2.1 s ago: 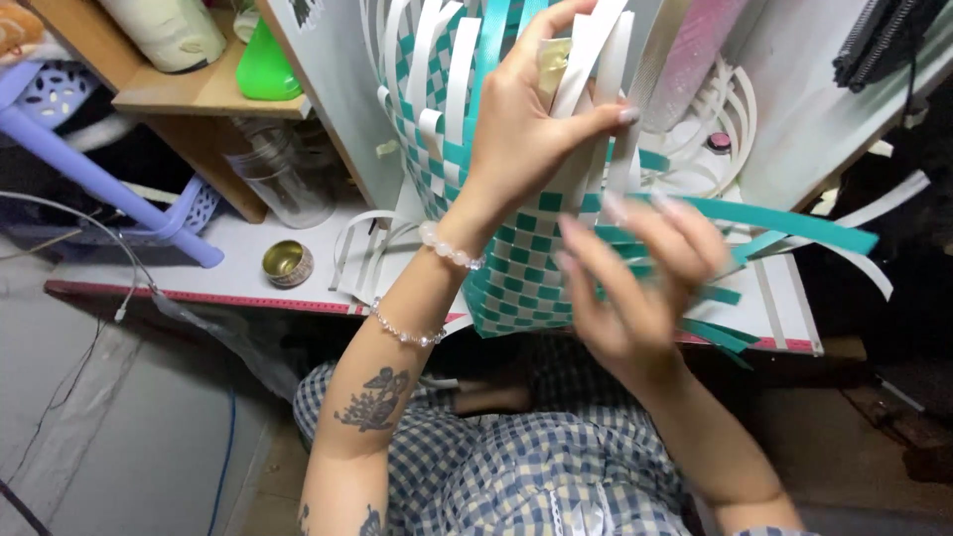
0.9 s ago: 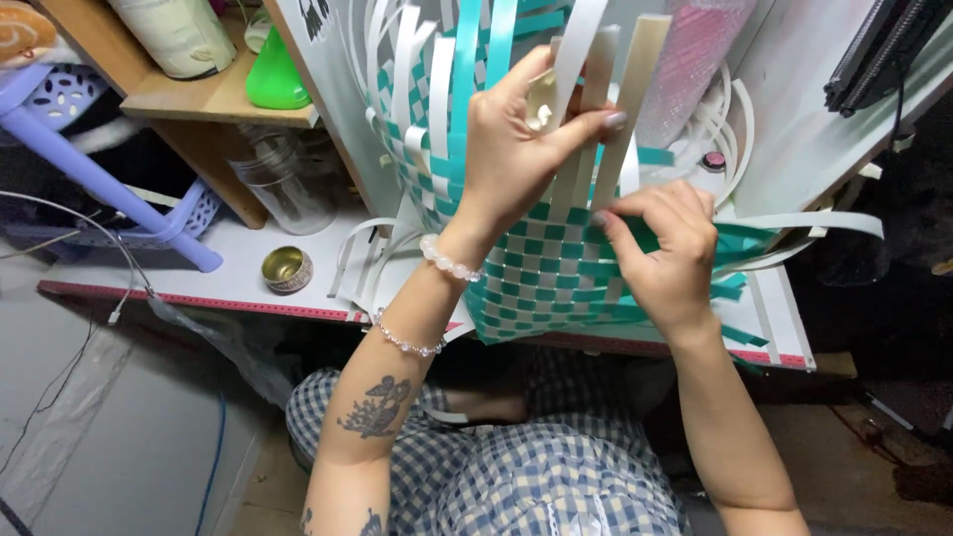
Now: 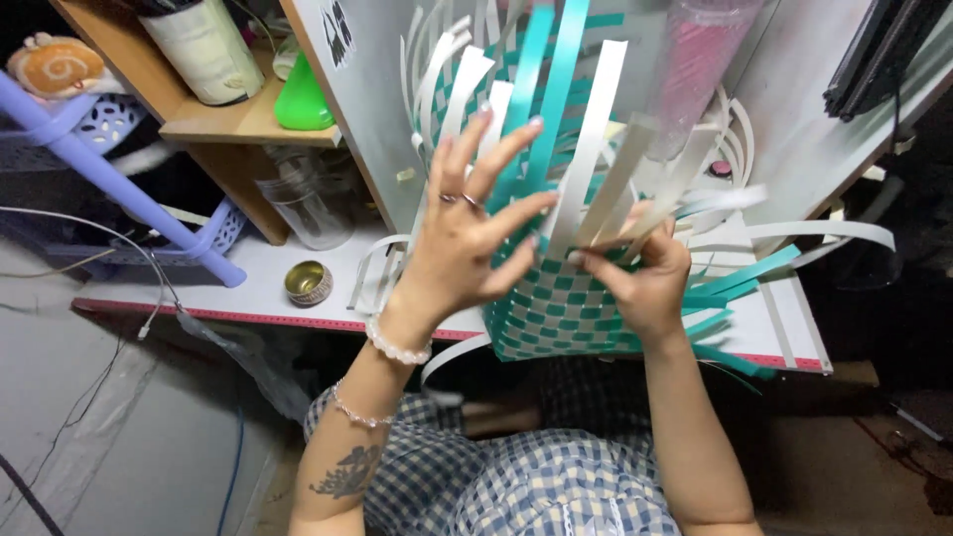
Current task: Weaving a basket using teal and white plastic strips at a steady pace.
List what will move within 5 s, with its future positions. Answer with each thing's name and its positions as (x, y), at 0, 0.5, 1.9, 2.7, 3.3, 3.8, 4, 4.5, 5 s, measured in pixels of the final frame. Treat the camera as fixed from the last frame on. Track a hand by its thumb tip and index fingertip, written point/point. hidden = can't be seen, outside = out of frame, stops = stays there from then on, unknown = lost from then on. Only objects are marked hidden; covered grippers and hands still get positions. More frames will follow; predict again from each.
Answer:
left hand: (533, 236)/(551, 213) (563, 240)/(544, 231) (587, 252)/(561, 239) (594, 248)/(560, 218) (562, 232)/(545, 220) (579, 227)/(548, 205) (574, 209)/(540, 205) (595, 235)/(555, 189) (586, 244)/(552, 212)
right hand: (578, 263)/(596, 243) (577, 261)/(602, 254) (571, 260)/(595, 245) (573, 241)/(603, 249) (578, 235)/(599, 255) (574, 244)/(591, 239) (583, 250)/(601, 243) (575, 237)/(591, 235) (607, 223)/(628, 220)

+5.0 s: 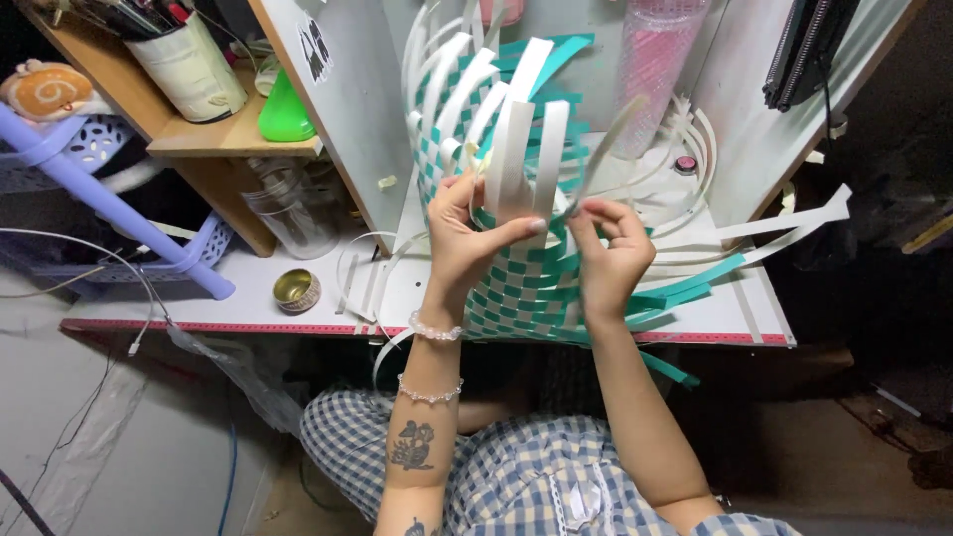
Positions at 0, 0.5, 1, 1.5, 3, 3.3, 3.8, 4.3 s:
teal and white woven basket: (521, 216) (516, 217) (514, 222) (528, 217) (475, 219) (470, 222) stops
left hand: (546, 225)/(514, 198) (560, 216)/(512, 185) (512, 228)/(429, 153) (409, 426)/(394, 414) (550, 262)/(518, 231) (550, 270)/(505, 241) (528, 276)/(517, 245) (482, 259)/(418, 182)
right hand: (567, 208)/(587, 205) (545, 236)/(554, 225) (569, 225)/(603, 197) (589, 226)/(618, 206) (493, 211)/(483, 210) (505, 210)/(511, 220) (502, 208)/(494, 224) (520, 233)/(502, 200)

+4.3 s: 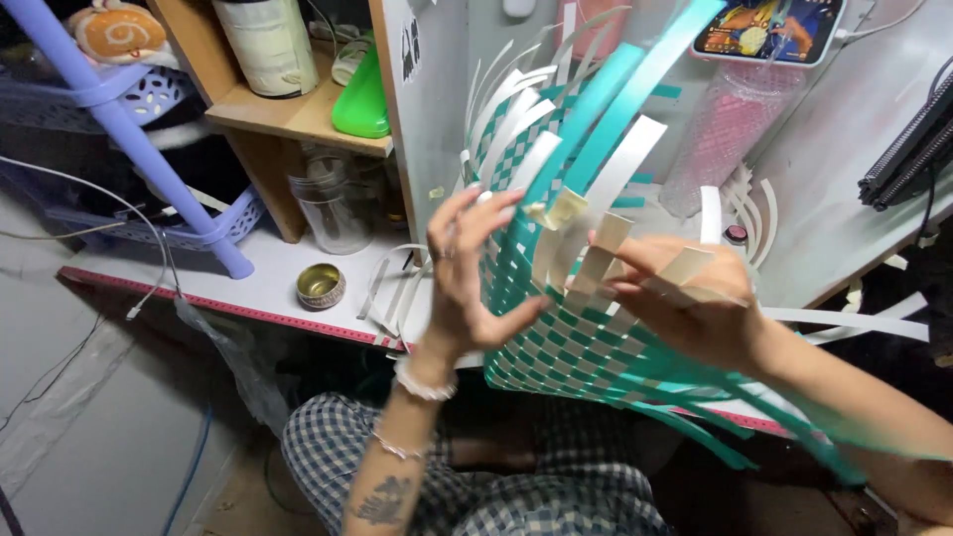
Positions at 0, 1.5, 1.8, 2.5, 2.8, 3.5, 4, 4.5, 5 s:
teal and white woven basket: (566, 268) (566, 241) (602, 265) (603, 266) (601, 263) stops
left hand: (567, 302)/(519, 211) (534, 178)/(497, 199) (601, 221)/(587, 232) (569, 240)/(561, 250) (569, 232)/(578, 231) (605, 244)/(594, 213) (600, 246)/(581, 231) (592, 218)/(575, 218) (632, 239)/(607, 214)

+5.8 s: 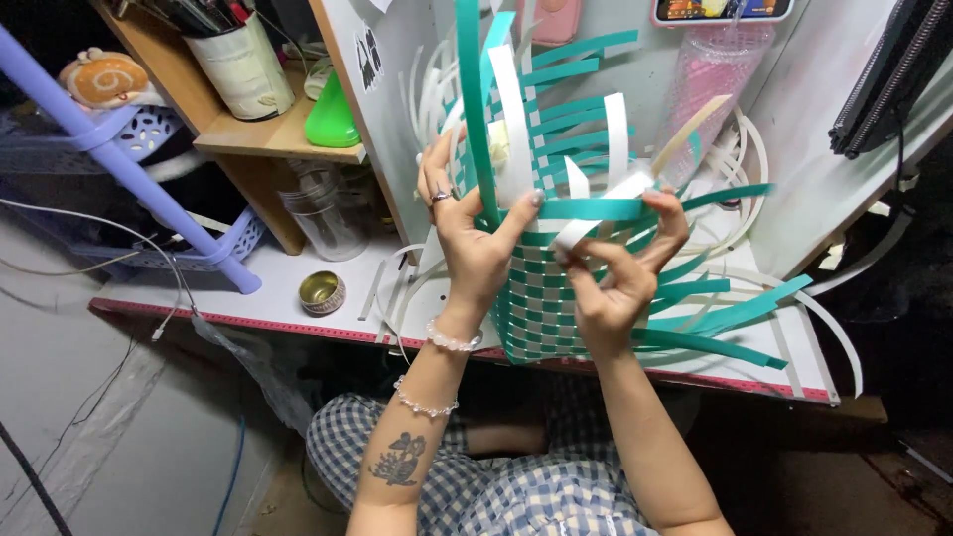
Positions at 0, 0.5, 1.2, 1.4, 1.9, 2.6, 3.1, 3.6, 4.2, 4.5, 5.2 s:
left hand: (544, 199)/(525, 175) (518, 199)/(538, 208) (560, 224)/(548, 209) (548, 243)/(540, 223) (569, 237)/(552, 171) (571, 229)/(556, 168) (565, 223)/(543, 142) (602, 235)/(567, 158) (583, 216)/(555, 183) (579, 216)/(525, 128) (572, 211)/(559, 185)
right hand: (562, 253)/(570, 244) (568, 216)/(602, 210) (576, 217)/(587, 218) (584, 210)/(594, 215) (551, 241)/(558, 236) (582, 238)/(607, 187) (579, 258)/(571, 245) (563, 236)/(580, 242) (601, 238)/(598, 229) (601, 245)/(599, 235) (571, 245)/(597, 222)

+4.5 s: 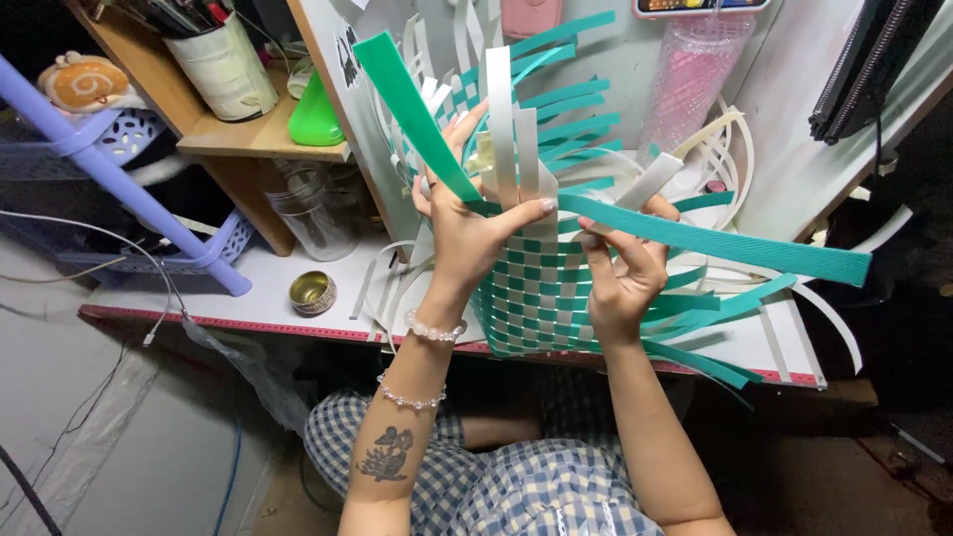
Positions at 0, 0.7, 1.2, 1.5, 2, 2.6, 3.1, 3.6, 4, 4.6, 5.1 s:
left hand: (558, 207)/(499, 119) (550, 202)/(537, 177) (571, 210)/(527, 144) (568, 208)/(541, 180) (576, 235)/(556, 182) (563, 221)/(542, 162) (553, 202)/(492, 143) (569, 218)/(547, 204) (588, 247)/(486, 182) (578, 322)/(502, 271) (547, 309)/(498, 270)
right hand: (581, 236)/(578, 226) (552, 237)/(577, 213) (554, 232)/(572, 227) (580, 230)/(579, 228) (566, 249)/(558, 233) (638, 238)/(753, 219) (602, 308)/(739, 357) (597, 244)/(602, 237) (600, 269)/(606, 254) (566, 292)/(575, 273) (555, 297)/(569, 284)

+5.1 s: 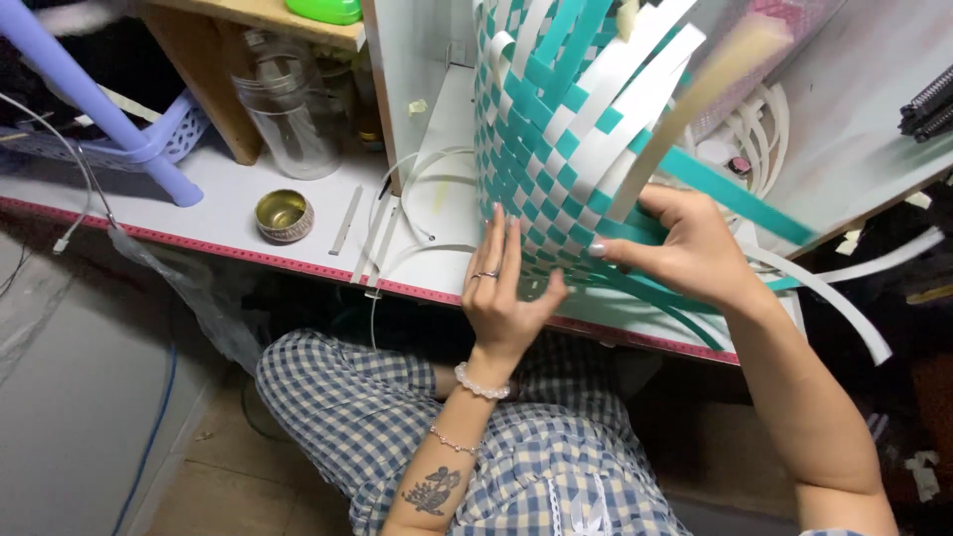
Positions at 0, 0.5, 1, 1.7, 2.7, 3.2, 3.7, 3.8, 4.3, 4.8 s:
teal and white woven basket: (573, 164) (586, 152) (610, 147) (587, 136) (590, 127) (588, 134) (606, 145) (610, 142) (644, 110) (612, 175)
left hand: (565, 266)/(520, 215) (556, 287)/(513, 232) (566, 267)/(533, 222) (552, 264)/(507, 212) (553, 259)/(520, 220) (546, 258)/(520, 218) (541, 268)/(521, 228) (544, 268)/(521, 227) (586, 285)/(566, 239) (578, 229)/(529, 171)
right hand: (591, 256)/(608, 243) (641, 203)/(642, 151) (656, 355)/(677, 350) (588, 274)/(595, 266) (603, 255)/(614, 252) (606, 263)/(602, 266) (608, 272)/(594, 273) (610, 273)/(603, 268) (669, 254)/(712, 243) (633, 281)/(719, 256)

